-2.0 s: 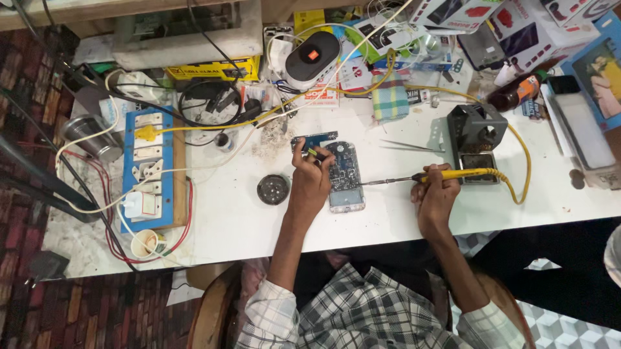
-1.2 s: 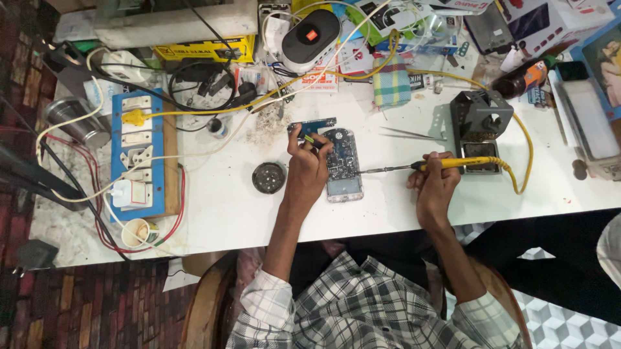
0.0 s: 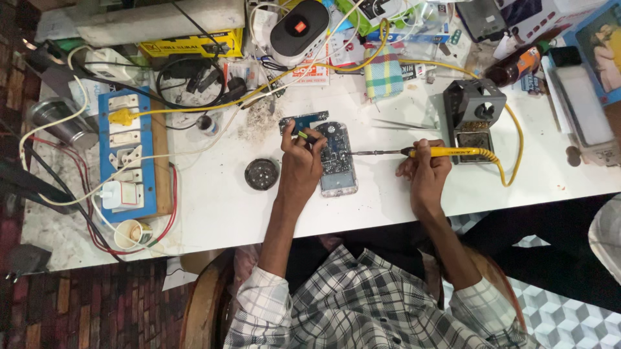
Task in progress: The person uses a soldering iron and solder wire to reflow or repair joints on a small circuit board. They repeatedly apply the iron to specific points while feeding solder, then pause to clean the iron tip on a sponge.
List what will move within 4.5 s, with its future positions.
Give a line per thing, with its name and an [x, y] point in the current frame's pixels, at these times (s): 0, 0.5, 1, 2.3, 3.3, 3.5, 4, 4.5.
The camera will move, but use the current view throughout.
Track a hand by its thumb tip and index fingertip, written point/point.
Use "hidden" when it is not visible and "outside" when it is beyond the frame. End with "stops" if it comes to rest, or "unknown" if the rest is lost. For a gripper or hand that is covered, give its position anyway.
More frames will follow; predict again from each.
left hand: [322, 143]/[310, 131] [322, 141]/[293, 123] [322, 141]/[294, 122] [321, 139]/[292, 120] stops
right hand: [425, 140]/[416, 150] [430, 140]/[419, 148] [424, 139]/[416, 152] [434, 138]/[422, 150] [439, 140]/[431, 149] [440, 140]/[433, 151] [432, 138]/[421, 148] [432, 138]/[421, 147]

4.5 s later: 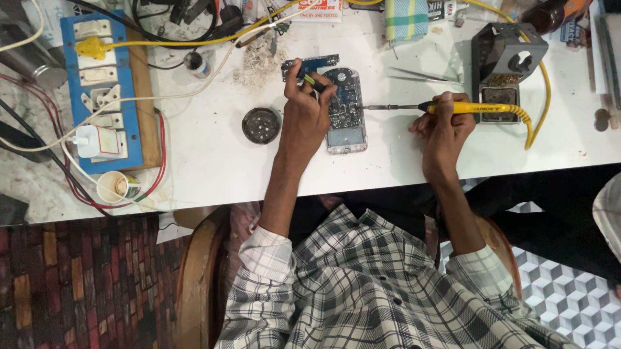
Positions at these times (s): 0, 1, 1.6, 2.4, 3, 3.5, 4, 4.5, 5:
yellow soldering iron: [448, 108] [449, 107] [446, 107] [447, 106] [449, 106] [487, 109] [537, 102] [500, 105] [485, 114]
small green and black screwdriver: [310, 80] [309, 79] [308, 79] [307, 80] [307, 80] [308, 79] [310, 77] [315, 86] [218, 136]
left hand: [329, 88]/[296, 61] [330, 88]/[296, 62] [328, 89]/[296, 61] [327, 88]/[295, 61] [327, 88]/[295, 63] [326, 88]/[296, 62] [330, 86]/[296, 58] [336, 90]/[308, 60] [239, 140]/[225, 131]
right hand: [450, 94]/[435, 104] [450, 93]/[436, 104] [445, 92]/[432, 104] [448, 91]/[433, 103] [450, 95]/[437, 102] [477, 109]/[477, 99] [537, 92]/[525, 88] [495, 105]/[493, 90] [483, 102]/[475, 107]

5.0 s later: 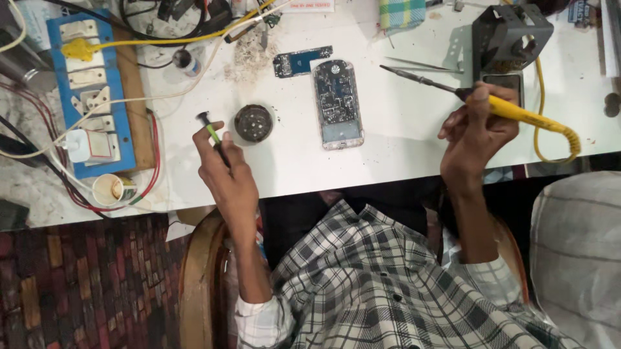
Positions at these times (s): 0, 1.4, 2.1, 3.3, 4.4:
yellow soldering iron: [488, 103] [437, 143] [441, 146] [453, 135] [455, 105]
small green and black screwdriver: [213, 135] [339, 150] [344, 161] [345, 169] [268, 142]
round dark metal tin: [253, 123] [344, 112] [345, 117] [347, 126] [268, 122]
left hand: [234, 137]/[220, 129] [348, 133]/[325, 103] [348, 134]/[329, 111] [353, 145]/[332, 120] [292, 130]/[245, 126]
right hand: [485, 91]/[477, 96] [433, 133]/[419, 136] [441, 134]/[426, 139] [454, 125]/[441, 123] [462, 95]/[444, 97]

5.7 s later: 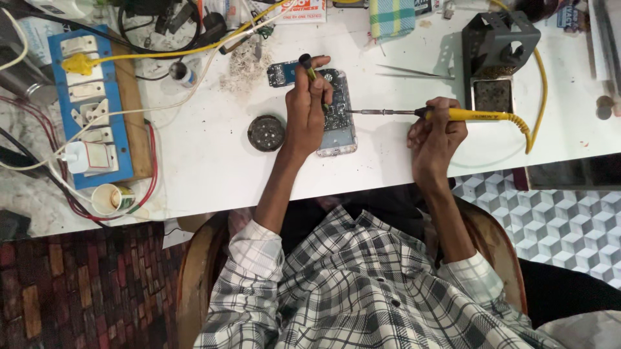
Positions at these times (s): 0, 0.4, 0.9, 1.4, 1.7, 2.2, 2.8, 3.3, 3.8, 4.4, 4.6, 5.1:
small green and black screwdriver: [311, 74] [314, 78] [316, 78] [319, 77] [321, 79] [322, 79] [323, 82] [328, 81] stops
left hand: [318, 75]/[329, 59] [321, 82]/[330, 64] [324, 82]/[332, 65] [324, 81]/[332, 65] [327, 82]/[334, 69] [327, 82]/[336, 69] [329, 84]/[339, 72] [333, 86]/[341, 70] [336, 85]/[344, 69] [330, 85]/[341, 66] stops
right hand: [445, 100]/[430, 108] [444, 99]/[431, 112] [452, 102]/[435, 114] stops

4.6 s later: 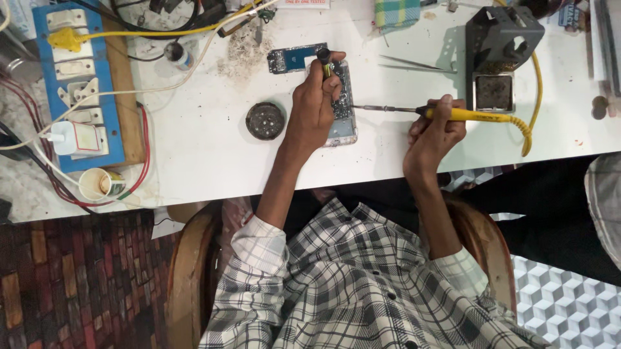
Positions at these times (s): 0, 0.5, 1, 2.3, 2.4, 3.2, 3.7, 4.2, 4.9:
left hand: [329, 76]/[341, 56] [331, 72]/[343, 55] [327, 70]/[336, 48] [328, 72]/[318, 40] stops

